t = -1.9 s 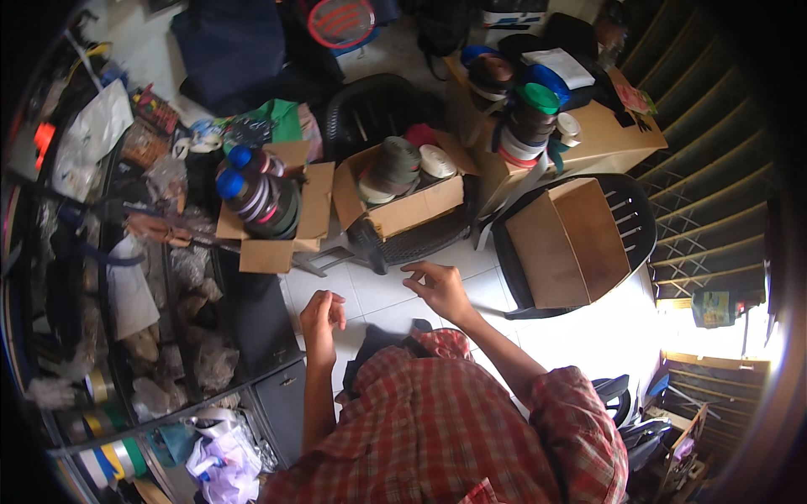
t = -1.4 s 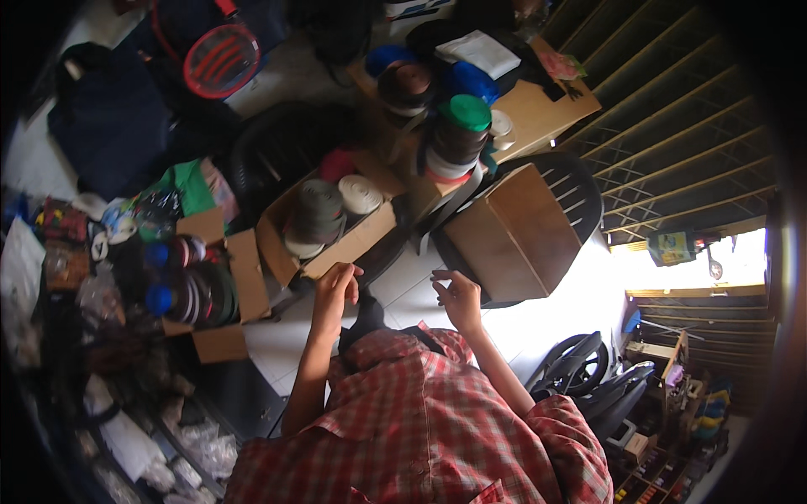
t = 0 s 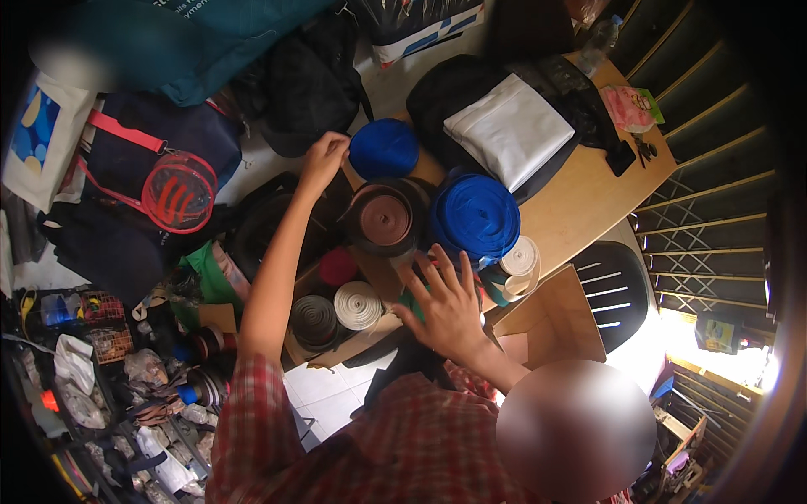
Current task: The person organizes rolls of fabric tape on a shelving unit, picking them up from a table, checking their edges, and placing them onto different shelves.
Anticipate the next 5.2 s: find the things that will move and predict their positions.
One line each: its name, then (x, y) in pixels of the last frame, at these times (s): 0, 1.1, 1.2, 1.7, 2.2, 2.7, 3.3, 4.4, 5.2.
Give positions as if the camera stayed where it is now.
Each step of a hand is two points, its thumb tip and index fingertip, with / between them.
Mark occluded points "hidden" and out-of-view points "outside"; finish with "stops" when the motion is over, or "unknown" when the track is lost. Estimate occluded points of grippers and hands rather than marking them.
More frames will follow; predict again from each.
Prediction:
large blue fabric tape roll: (383, 149) (395, 150) (399, 147) (358, 107) (259, 201) (268, 238) (251, 299) (310, 325) (314, 325)
tuft of loose blue threads: hidden hidden hidden hidden hidden (669, 184) (640, 257) (560, 275) (555, 278)
left hand: (345, 142)/(346, 142) (390, 143)/(370, 139) (395, 143)/(378, 133) (353, 116)/(351, 77) (245, 215)/(227, 165) (257, 253)/(249, 207) (241, 309)/(228, 276) (292, 323)/(291, 309) (303, 321)/(305, 293)
right hand: (401, 307)/(412, 274) (418, 304)/(424, 279) (418, 304)/(425, 280) (419, 289)/(430, 263) (390, 205)/(399, 195) (733, 154)/(719, 148) (693, 226)/(686, 224) (599, 253)/(592, 263) (590, 272)/(591, 251)

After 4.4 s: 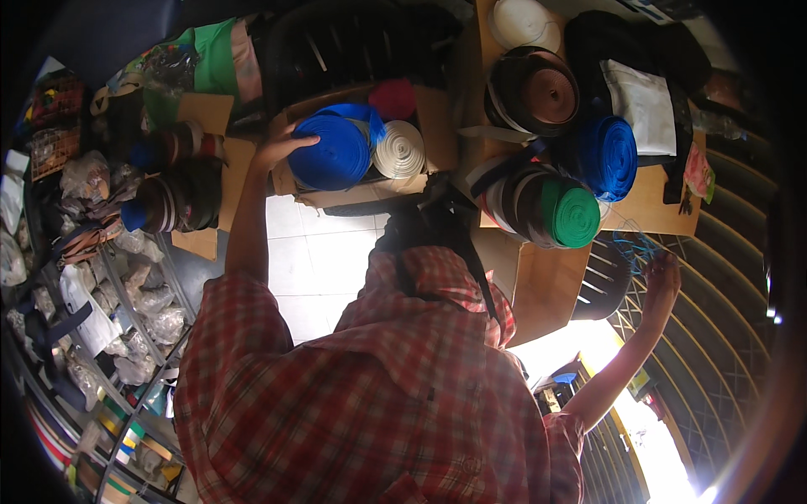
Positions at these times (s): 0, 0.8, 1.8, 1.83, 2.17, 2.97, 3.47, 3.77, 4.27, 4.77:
large blue fabric tape roll: (330, 150) (334, 152) (344, 156) (345, 154) (340, 155) (349, 142) (351, 121) (355, 113) (354, 115) (381, 138)
left hand: (318, 140)/(315, 123) (329, 142)/(346, 111) (341, 147)/(356, 114) (342, 149)/(358, 116) (338, 141)/(350, 116) (371, 129)/(376, 109) (370, 123)/(375, 104) (375, 115)/(378, 101) (369, 103)/(348, 77) (384, 130)/(365, 100)
right hand: (671, 257)/(662, 259) (659, 264)/(663, 249) (402, 173)/(396, 145) (393, 163)/(389, 139) (399, 153)/(405, 150) (414, 147)/(409, 152) (412, 150)/(407, 156) (411, 154)/(407, 156) (417, 156)/(412, 160) (420, 161)/(416, 164)

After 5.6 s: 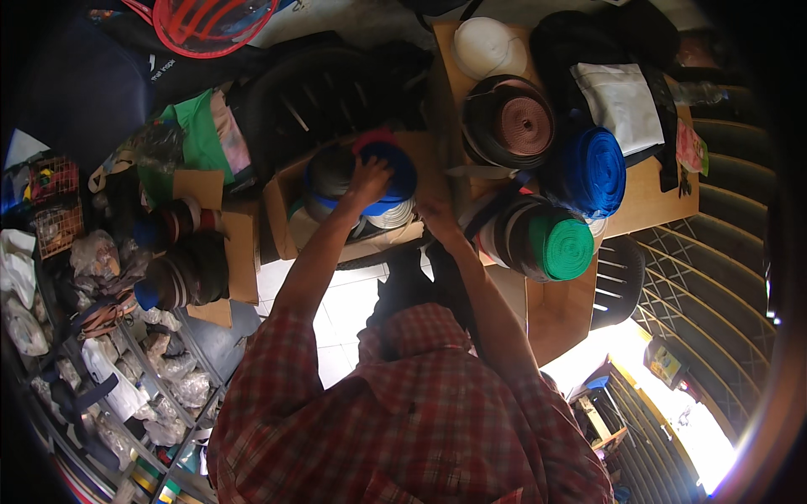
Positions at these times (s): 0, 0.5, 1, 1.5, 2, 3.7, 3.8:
large blue fabric tape roll: (383, 176) (379, 174) (381, 175) (382, 175) (376, 177) (401, 174) (403, 175)
left hand: (386, 182)/(390, 172) (373, 200)/(370, 199) (364, 210)/(356, 204) (353, 209)/(346, 199) (332, 202)/(324, 188) (396, 170)/(382, 141) (398, 173)/(380, 141)
right hand: (418, 206)/(414, 209) (406, 190)/(394, 184) (394, 212)/(397, 212) (396, 229)/(402, 231) (559, 254)/(552, 231) (606, 307)/(604, 285) (604, 307)/(602, 286)

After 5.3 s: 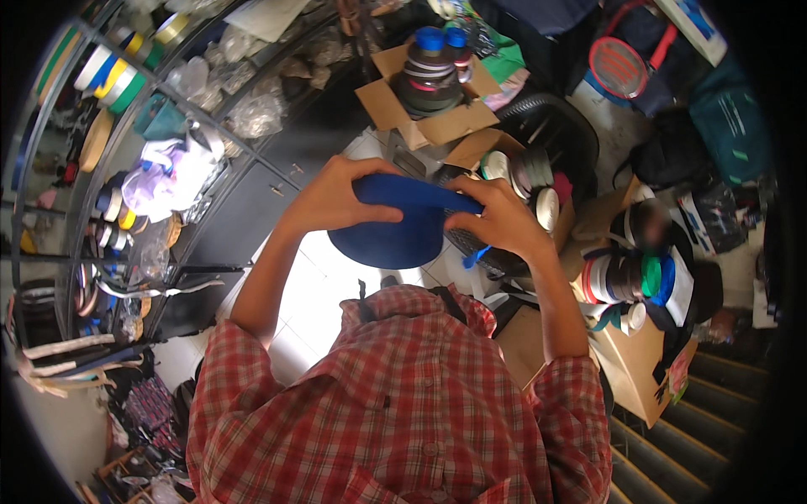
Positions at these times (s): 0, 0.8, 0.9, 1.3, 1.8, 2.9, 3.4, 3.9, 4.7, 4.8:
large blue fabric tape roll: (390, 222) (284, 248) (289, 240) (327, 184) (345, 114) (223, 174) (158, 310) (146, 361) (109, 247) (104, 237)
left hand: (397, 216)/(399, 182) (262, 233)/(252, 214) (256, 224)/(250, 208) (267, 162)/(285, 164) (328, 91)/(315, 94) (185, 258)/(193, 226) (147, 371)/(149, 341) (128, 394)/(138, 373) (105, 300)/(111, 276) (101, 292)/(107, 272)
right hand: (443, 224)/(450, 198) (300, 243)/(305, 212) (307, 231)/(312, 202) (346, 170)/(349, 148) (375, 89)/(372, 78) (258, 108)/(255, 120) (142, 258)/(149, 249) (120, 329)/(119, 318) (112, 203)/(111, 193) (108, 215)/(111, 187)

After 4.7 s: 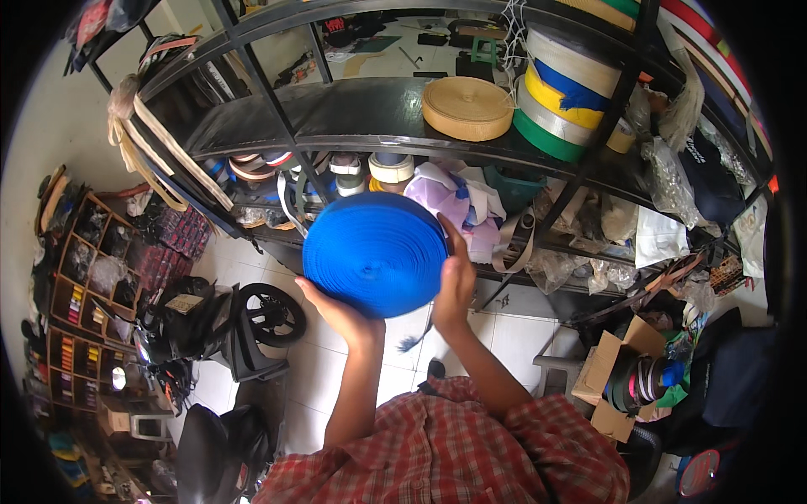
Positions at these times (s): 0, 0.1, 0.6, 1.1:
large blue fabric tape roll: (373, 256) (378, 234) (430, 178) (402, 128)
left hand: (298, 280)/(323, 250) (302, 267)/(325, 239) (411, 156)/(409, 129) (350, 141)/(368, 135)
right hand: (450, 253)/(446, 218) (426, 248)/(450, 210) (478, 167)/(481, 134) (443, 148)/(464, 132)

